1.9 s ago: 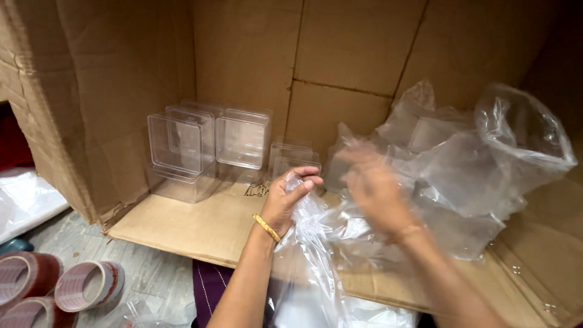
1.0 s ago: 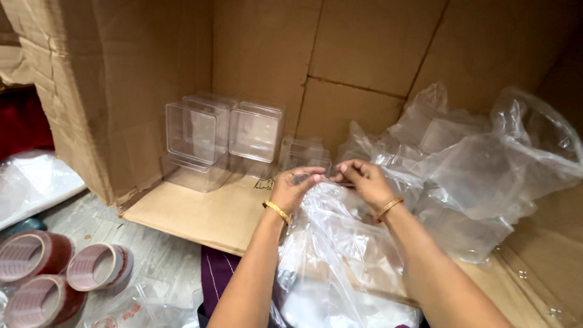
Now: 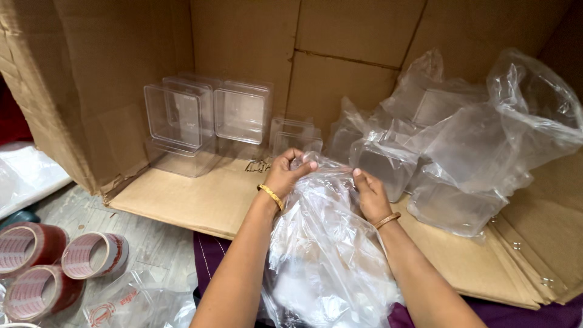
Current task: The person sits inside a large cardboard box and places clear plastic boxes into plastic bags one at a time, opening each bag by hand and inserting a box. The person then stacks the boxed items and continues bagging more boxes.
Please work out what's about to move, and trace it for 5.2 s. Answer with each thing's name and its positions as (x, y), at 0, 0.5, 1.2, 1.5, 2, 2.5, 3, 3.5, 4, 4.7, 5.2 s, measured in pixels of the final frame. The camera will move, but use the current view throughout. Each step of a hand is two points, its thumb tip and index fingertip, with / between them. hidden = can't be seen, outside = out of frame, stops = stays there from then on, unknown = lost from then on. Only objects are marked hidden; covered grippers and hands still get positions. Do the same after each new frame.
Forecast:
clear plastic bag: (328, 232) (328, 231) (308, 212) (299, 198) (306, 193) (319, 186) (280, 147) (311, 160) (350, 235) (422, 185) (422, 185)
clear plastic bag: hidden hidden hidden hidden hidden hidden (263, 221) (266, 230) (282, 247) (308, 217) (307, 219)
clear square plastic box: (296, 146) (296, 146) (296, 146) (296, 146) (296, 146) (300, 154) (263, 118) (293, 141) (350, 217) (412, 207) (412, 207)
left hand: (314, 164)/(310, 161) (311, 160)/(318, 162) (278, 142)/(286, 154) (247, 132)/(253, 144) (267, 130)/(282, 142) (275, 145)/(272, 143) (228, 103)/(240, 106) (257, 112)/(259, 121) (337, 146)/(321, 159) (306, 124)/(334, 127) (314, 147)/(322, 156)
right hand: (355, 173)/(344, 174) (353, 169)/(347, 167) (312, 163)/(303, 153) (376, 133)/(366, 140) (333, 159)/(327, 167) (332, 151)/(322, 138) (300, 94)/(296, 96) (331, 121)/(325, 114) (373, 199)/(351, 203) (346, 178)/(349, 150) (341, 163)/(333, 161)

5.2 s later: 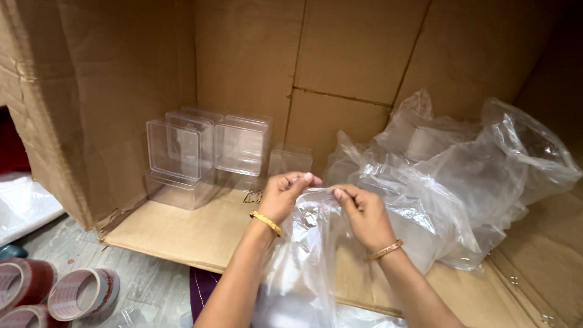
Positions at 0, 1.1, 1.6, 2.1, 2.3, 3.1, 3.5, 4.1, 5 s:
clear plastic bag: (305, 251) (311, 225) (274, 208) (308, 210) (352, 201) (370, 170) stops
clear plastic bag: hidden hidden hidden (254, 244) (285, 231) (311, 207) (289, 218) (299, 230) (284, 173)
clear square plastic box: (290, 164) (309, 163) (259, 158) (307, 226) (348, 217) (353, 217) (353, 217) hidden hidden
clear square plastic box: (174, 150) (174, 150) (174, 150) (174, 150) (174, 150) (174, 150) (174, 150) (174, 150) (251, 169)
left hand: (311, 177)/(319, 185) (279, 151)/(278, 152) (224, 136)/(227, 138) (296, 156)/(294, 159) (290, 162)/(289, 156) (307, 168)/(316, 175) (285, 166)/(296, 168) (262, 191)/(276, 201) (249, 162)/(254, 164)
right hand: (337, 193)/(329, 191) (341, 158)/(335, 154) (291, 136)/(286, 143) (307, 180)/(304, 192) (357, 176)/(358, 188) (331, 187)/(329, 189) (324, 180)/(320, 169) (322, 207)/(315, 220) unknown

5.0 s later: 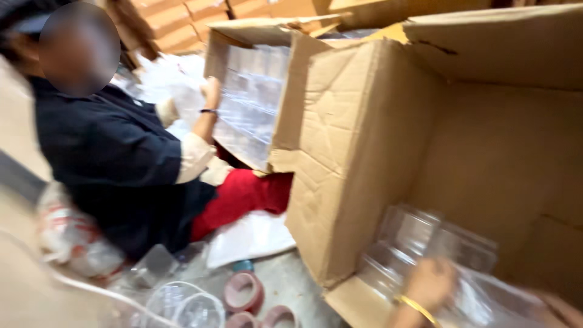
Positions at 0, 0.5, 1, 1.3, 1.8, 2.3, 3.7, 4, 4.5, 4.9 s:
clear plastic bag: (492, 301) (521, 319) outside outside outside outside hidden hidden hidden hidden
clear square plastic box: (455, 282) outside outside outside outside outside hidden hidden hidden hidden
left hand: (445, 269)/(447, 273) (447, 319)/outside outside outside outside outside outside outside outside unknown

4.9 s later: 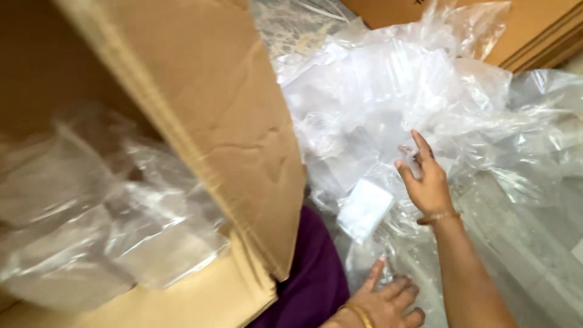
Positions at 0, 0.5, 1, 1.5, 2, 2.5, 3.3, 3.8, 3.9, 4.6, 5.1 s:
bunch of bagged plastic boxes: (105, 223) (105, 223) (105, 223) (105, 223) (105, 223) (105, 223) (105, 223) (155, 212) (150, 211) (144, 213) (137, 224)
large heap of bagged boxes: (392, 114) (366, 128) (363, 126) (361, 99) (306, 46) (316, 30) (320, 53) (320, 53) (320, 53) (320, 53) hidden
left hand: (402, 325)/(415, 311) (400, 276)/(400, 268) (389, 271)/(386, 262) (343, 233)/(364, 206) (335, 143)/(332, 120) (345, 106)/(343, 96) (143, 263)/(144, 238) (74, 271)/(40, 266) (56, 241)/(11, 235) outside outside
right hand: (404, 163)/(420, 133) (582, 178)/outside unknown

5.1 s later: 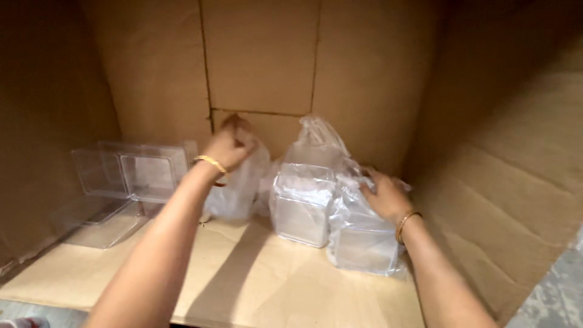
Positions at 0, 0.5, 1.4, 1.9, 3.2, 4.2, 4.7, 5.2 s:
bunch of bagged plastic boxes: (314, 200) (308, 206) (302, 238) (305, 242) (313, 237) outside outside hidden
left hand: (252, 145)/(245, 124) (264, 192)/(270, 172) (300, 205)/(305, 195) (303, 223)/(326, 205) (332, 189)/(343, 178) (279, 222)/(283, 221) (271, 225)/(278, 226) (247, 197)/(252, 187)
right hand: (361, 186)/(363, 166) (342, 189)/(345, 176) (315, 234)/(311, 185) (314, 224)/(306, 216) (337, 195)/(334, 186) outside outside unknown

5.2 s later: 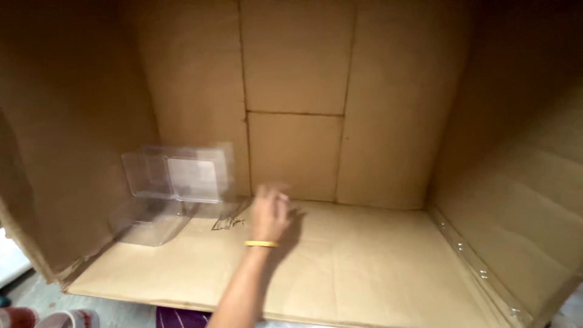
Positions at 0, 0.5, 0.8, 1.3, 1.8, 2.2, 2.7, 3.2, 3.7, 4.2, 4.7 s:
clear square plastic box: (148, 223) (148, 223) (148, 223) (148, 223) (192, 243) (242, 235) (309, 240) (310, 241) (309, 237) (311, 249) (336, 223)
stack of clear plastic boxes: (178, 177) (195, 182) (202, 182) (214, 184) (224, 189) (272, 190) (334, 191) (333, 190) (328, 185) stops
left hand: (282, 197)/(286, 188) (139, 164)/(140, 180) (140, 163)/(155, 172) (151, 159)/(170, 174) (168, 180)/(196, 184) (219, 181)/(250, 185) (276, 185)/(299, 186) (273, 189)/(293, 185) (272, 186)/(292, 181) (271, 186)/(284, 182) (273, 186)/(286, 183)

